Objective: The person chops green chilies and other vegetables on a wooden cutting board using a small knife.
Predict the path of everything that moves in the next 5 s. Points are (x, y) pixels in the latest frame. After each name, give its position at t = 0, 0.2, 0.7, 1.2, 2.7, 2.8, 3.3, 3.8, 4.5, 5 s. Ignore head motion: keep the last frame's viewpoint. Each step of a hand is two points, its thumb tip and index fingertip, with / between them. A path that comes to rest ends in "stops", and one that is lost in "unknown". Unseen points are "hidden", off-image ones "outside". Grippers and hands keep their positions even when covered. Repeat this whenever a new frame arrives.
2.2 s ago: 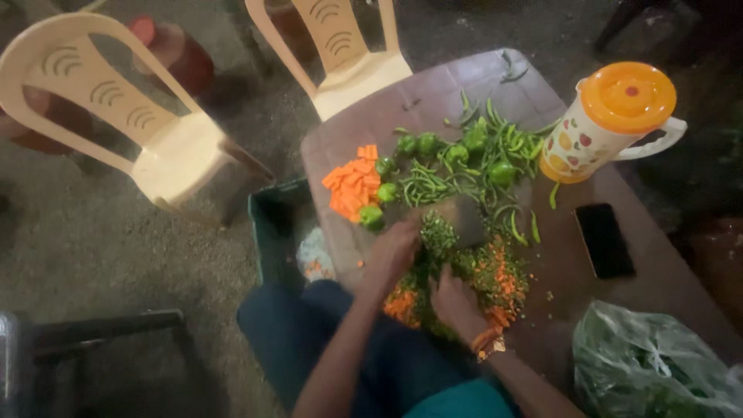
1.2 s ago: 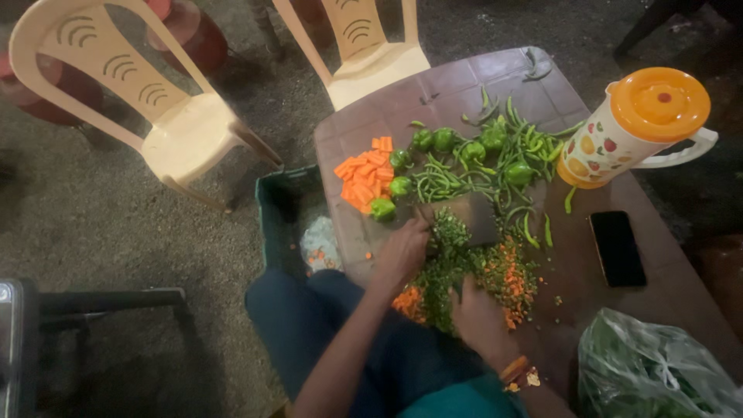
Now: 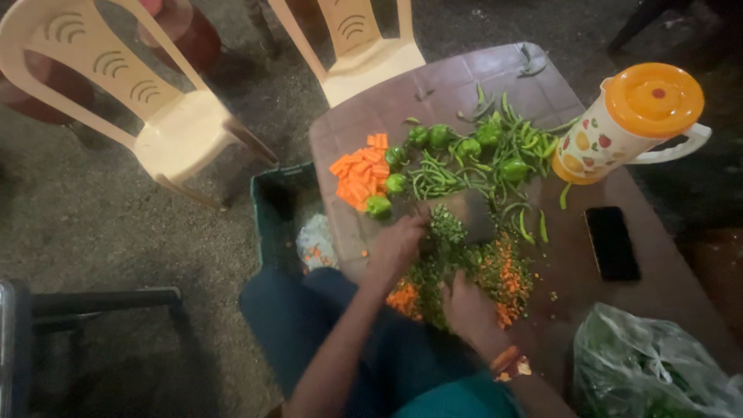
small red-handled knife: (447, 272) (437, 244) (439, 252) (442, 256) (446, 265) (444, 269) (447, 275) (456, 245) (469, 205) (466, 209)
pile of chopped green pieces: (446, 225) (446, 225) (446, 225) (446, 225) (446, 225) (446, 225) (446, 225) (446, 225) (465, 227) (473, 249)
left hand: (415, 242)/(420, 241) (415, 240)/(416, 243) (418, 237)/(422, 236) (420, 240)/(421, 240) (415, 243)/(418, 237) (416, 242)/(417, 239) (413, 242)/(420, 235) (426, 234)/(428, 223) (461, 235)/(460, 200) (460, 245)/(476, 224)
right hand: (444, 286)/(460, 277) (437, 266)/(451, 257) (437, 269)/(452, 264) (439, 270)/(454, 266) (443, 281)/(459, 269) (440, 281)/(459, 267) (444, 292)/(460, 277) (448, 274)/(463, 262) (454, 233)/(469, 225) (449, 229)/(464, 219)

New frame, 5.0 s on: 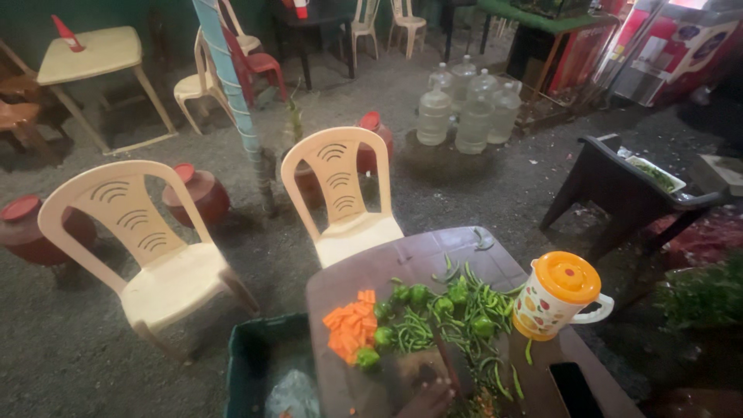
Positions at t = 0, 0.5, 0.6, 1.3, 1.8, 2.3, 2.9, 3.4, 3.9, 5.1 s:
small red-handled knife: (447, 362) (451, 375) (459, 386) (529, 409) (522, 377) hidden hidden hidden hidden hidden
pile of chopped green pieces: (457, 405) (443, 413) (447, 415) stops
small green bell pepper: (483, 327) (483, 327) (483, 327) (483, 327) (483, 327) hidden hidden (454, 305) (449, 304) (428, 286)
left hand: (445, 401)/(457, 378) (429, 400)/(424, 371) (436, 411)/(435, 383) (435, 388)/(426, 367) (435, 373)/(414, 347) (434, 374)/(413, 347) (432, 379)/(411, 350) (433, 376)/(413, 347) stops
right hand: (434, 383)/(445, 372) (455, 417)/(467, 406) outside/(471, 416) outside outside/(518, 396) (453, 330)/(449, 326) (459, 312)/(487, 293) (444, 308)/(463, 286) (462, 306)/(471, 292) (424, 304)/(424, 296)

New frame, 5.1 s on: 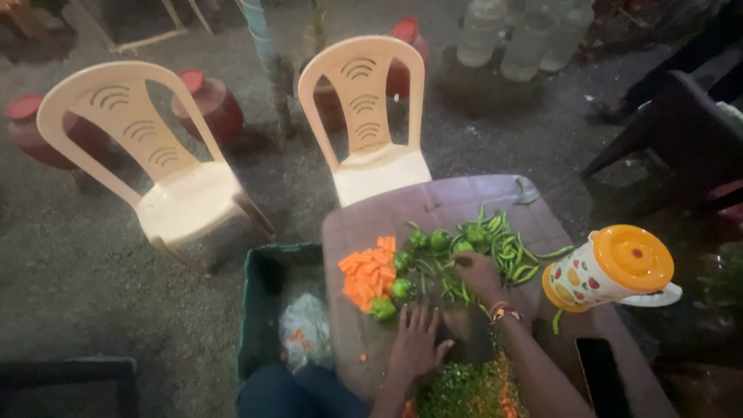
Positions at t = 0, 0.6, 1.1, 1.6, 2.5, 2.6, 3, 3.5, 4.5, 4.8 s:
bunch of green beans: hidden hidden hidden hidden hidden hidden (459, 274) (439, 309) (411, 322) (410, 329)
small green bell pepper: (463, 250) (508, 282) stops
left hand: (452, 342)/(434, 307) (454, 340)/(436, 308) (453, 340)/(434, 308) (454, 345)/(434, 310) (455, 346)/(435, 309) (454, 346)/(434, 309) (429, 297)/(431, 285) (441, 316)/(437, 324) (411, 337)/(414, 329) (410, 343)/(407, 342)
right hand: (454, 265)/(454, 256) (423, 282)/(428, 279) (462, 265)/(467, 262) (489, 258)/(480, 250) (481, 247)/(483, 237) (483, 237)/(481, 228) (468, 273)/(461, 264) (451, 302)/(450, 291) (440, 327)/(441, 305) (436, 322)/(440, 314)

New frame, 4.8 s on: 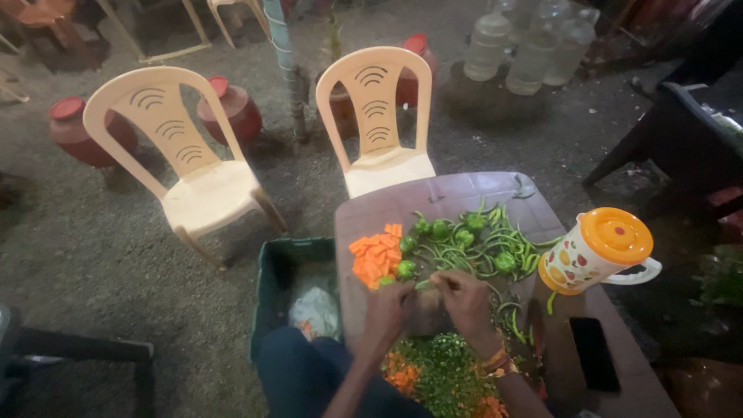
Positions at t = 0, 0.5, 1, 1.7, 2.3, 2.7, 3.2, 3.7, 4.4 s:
bunch of green beans: (412, 286) (398, 282) (356, 261) (383, 280) (386, 281) (399, 274) (393, 280) (384, 287) (353, 271)
left hand: (412, 298)/(410, 297) (402, 286)/(403, 285) (366, 268)/(367, 262) (392, 282)/(394, 287) (400, 281)/(406, 283) (415, 270)/(423, 264) (394, 273)/(410, 271) (383, 278)/(389, 283) (354, 267)/(361, 277)
right hand: (436, 278)/(439, 273) (436, 303)/(433, 303) (400, 301)/(397, 293) (465, 269)/(470, 264) (469, 255)/(467, 248) (432, 280)/(425, 277) (430, 281)/(427, 283) (411, 310)/(410, 317) (464, 263)/(466, 257)

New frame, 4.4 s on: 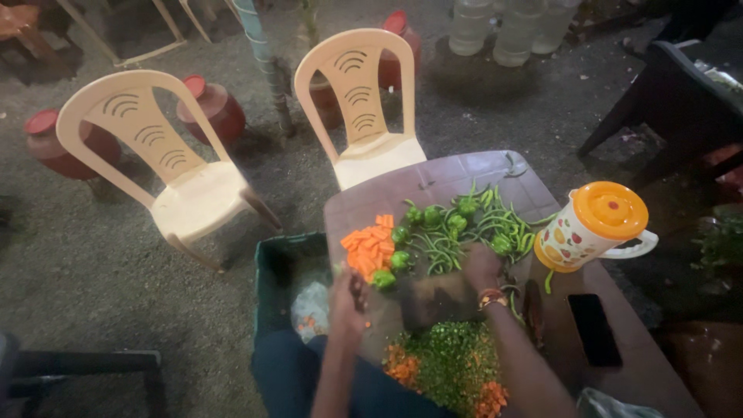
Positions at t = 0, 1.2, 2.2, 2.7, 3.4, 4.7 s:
bunch of green beans: (345, 273) (412, 279) (360, 283) (375, 287) (381, 281) (418, 287)
left hand: (346, 268)/(354, 279) (431, 285)/(427, 289) (367, 273)/(373, 274) (378, 278)/(385, 290) (394, 280)/(398, 287) (422, 293)/(426, 288)
right hand: (459, 255)/(462, 248) (429, 273)/(426, 266) (422, 272)/(423, 266) (463, 254)/(463, 249) (462, 242)/(466, 225) (426, 277)/(426, 269)

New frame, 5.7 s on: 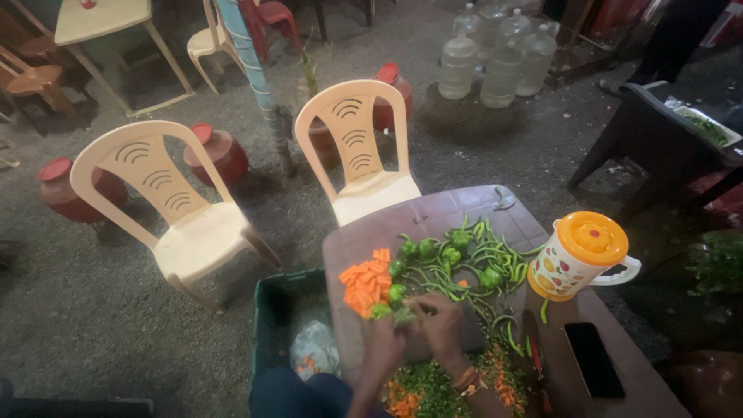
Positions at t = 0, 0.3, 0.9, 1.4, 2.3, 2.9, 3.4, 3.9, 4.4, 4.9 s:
bunch of green beans: (402, 316) (376, 318) (374, 316) (384, 313) (349, 320) (351, 321) (364, 315) (380, 314) (394, 310) (393, 314)
left hand: (403, 331)/(401, 320) (384, 323)/(385, 324) (374, 307)/(383, 303) (389, 313)/(386, 308) (355, 305)/(367, 311) (362, 309)/(371, 315) (378, 315)/(361, 305) (391, 307)/(401, 300) (404, 317)/(406, 306) (402, 321)/(402, 313)
right hand: (411, 303)/(416, 299) (441, 293)/(437, 292) (402, 331)/(398, 343) (409, 325)/(413, 323) (437, 311)/(438, 302) (462, 269)/(460, 253) (467, 269)/(466, 260) (455, 268)/(455, 266) (412, 291)/(408, 301) (409, 295)/(415, 307)

